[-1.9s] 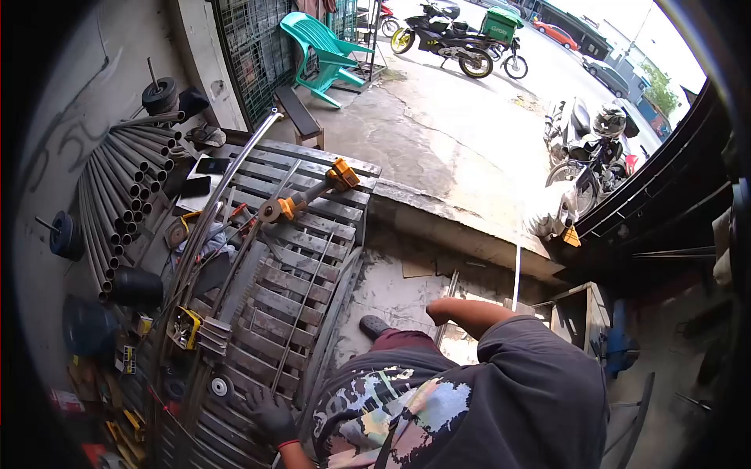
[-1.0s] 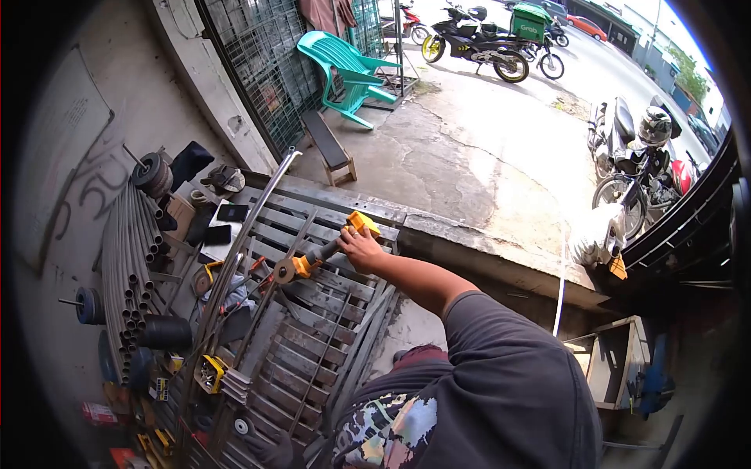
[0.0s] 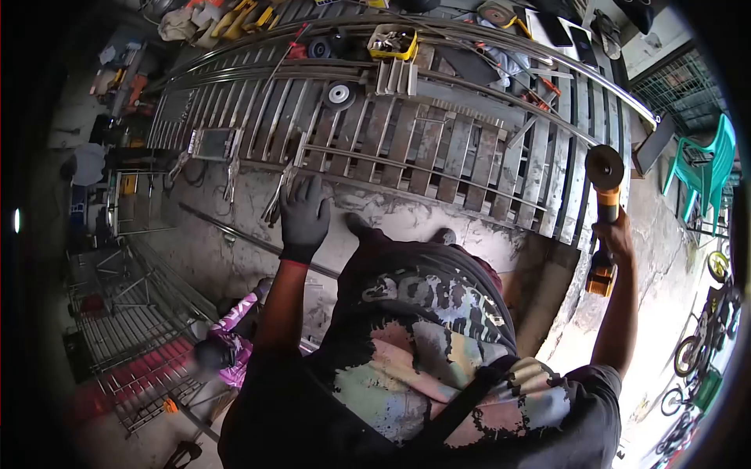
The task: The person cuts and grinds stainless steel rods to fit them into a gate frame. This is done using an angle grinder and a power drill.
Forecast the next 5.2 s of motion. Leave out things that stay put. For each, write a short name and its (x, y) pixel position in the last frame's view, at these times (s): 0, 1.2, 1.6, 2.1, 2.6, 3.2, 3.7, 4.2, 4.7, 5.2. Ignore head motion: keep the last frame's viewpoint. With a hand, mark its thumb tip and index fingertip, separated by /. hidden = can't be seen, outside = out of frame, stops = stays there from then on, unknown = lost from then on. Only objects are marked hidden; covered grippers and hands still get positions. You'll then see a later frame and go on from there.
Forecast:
orange and black cordless angle grinder: (607, 217) (421, 284) (426, 282) (426, 245) (416, 238) (408, 237) stops
long thin steel rod: (434, 171) (418, 171) (410, 167) (421, 170) (416, 170) (412, 169) stops
left hand: (325, 201)/(316, 177) (394, 162)/(393, 153) (384, 164)/(379, 157) (386, 166)/(382, 158) (385, 166)/(384, 155) (386, 165)/(385, 153) (386, 164)/(383, 156) (385, 164)/(382, 158) stops
right hand: (597, 226)/(602, 210) (456, 287)/(427, 276) (476, 270)/(438, 263) (448, 230)/(425, 238) (425, 211)/(418, 228) (417, 211)/(411, 229) (416, 210)/(411, 228) (417, 208)/(410, 226) stops

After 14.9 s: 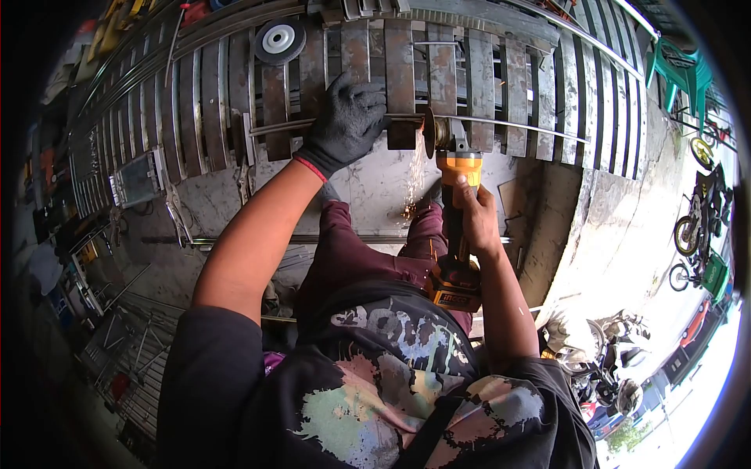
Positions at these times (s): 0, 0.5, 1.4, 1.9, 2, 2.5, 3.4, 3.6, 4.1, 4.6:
long thin steel rod: (420, 115) (419, 116) (421, 115) (422, 118) (423, 118) (421, 117) (420, 119) (419, 117) (420, 118) (489, 125)

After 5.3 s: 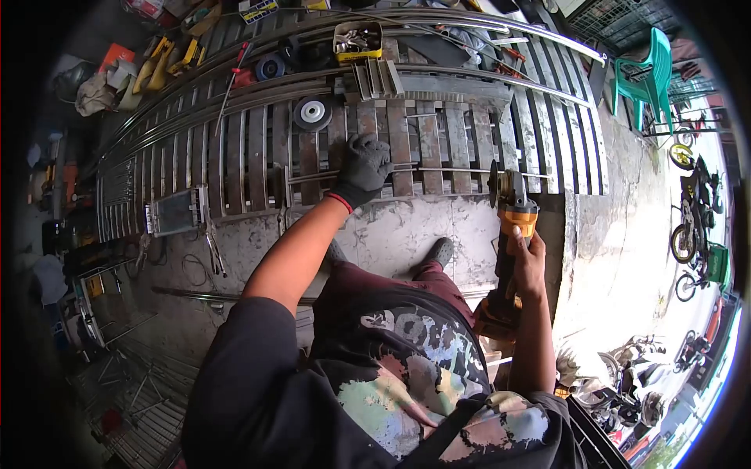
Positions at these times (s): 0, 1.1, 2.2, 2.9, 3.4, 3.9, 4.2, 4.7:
orange and black cordless angle grinder: (510, 252) (510, 269) (511, 263) (446, 300) (434, 297) (429, 289) (439, 284) (456, 279)
short steel rod piece: (346, 171) (398, 199) (208, 251) (179, 227) (173, 224) (172, 224) (172, 232) (182, 229)
left hand: (392, 165)/(386, 161) (403, 228)/(403, 217) (217, 250)/(217, 251) (182, 230)/(188, 219) (184, 227)/(186, 221) (186, 229)/(187, 220) (187, 235)/(164, 217) (185, 233)/(170, 217)
right hand: (513, 226)/(509, 233) (486, 278)/(516, 253) (517, 233)/(504, 239) (434, 306)/(437, 313) (418, 310)/(424, 314) (412, 309)/(424, 308) (423, 307)/(431, 306) (443, 300)/(452, 300)

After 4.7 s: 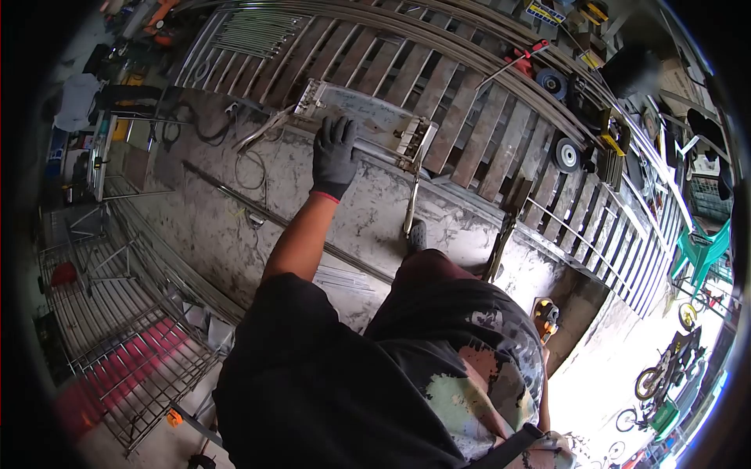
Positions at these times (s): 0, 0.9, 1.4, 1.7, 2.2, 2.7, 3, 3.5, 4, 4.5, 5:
orange and black cordless angle grinder: (544, 327) (535, 323) (532, 329) (531, 329) (533, 327) (540, 339) (548, 340) (568, 353) (558, 346) (560, 338) (578, 347)
long thin steel rod: (600, 254) (600, 254) (600, 254) (600, 254) (600, 254) (600, 254) (600, 254) (614, 273) (606, 252) (576, 227) (562, 223)
left hand: (357, 151)/(353, 120) (388, 160)/(404, 141) (381, 146)/(387, 133) (380, 150)/(389, 136) (375, 151)/(337, 128) (523, 203)/(539, 185) (590, 269)/(590, 262) (609, 264)/(609, 256) (607, 242)/(609, 234) (577, 241)/(582, 229) (562, 227)/(562, 221)
right hand: (529, 339)/(530, 340) (524, 340)/(525, 337) (519, 346)/(521, 343) (516, 345)/(519, 343) (518, 337)/(521, 336) (529, 342)/(529, 344) (537, 346)/(536, 347) (560, 358)/(560, 356) (549, 352)/(548, 350) (551, 343)/(549, 342) (574, 346)/(571, 346)

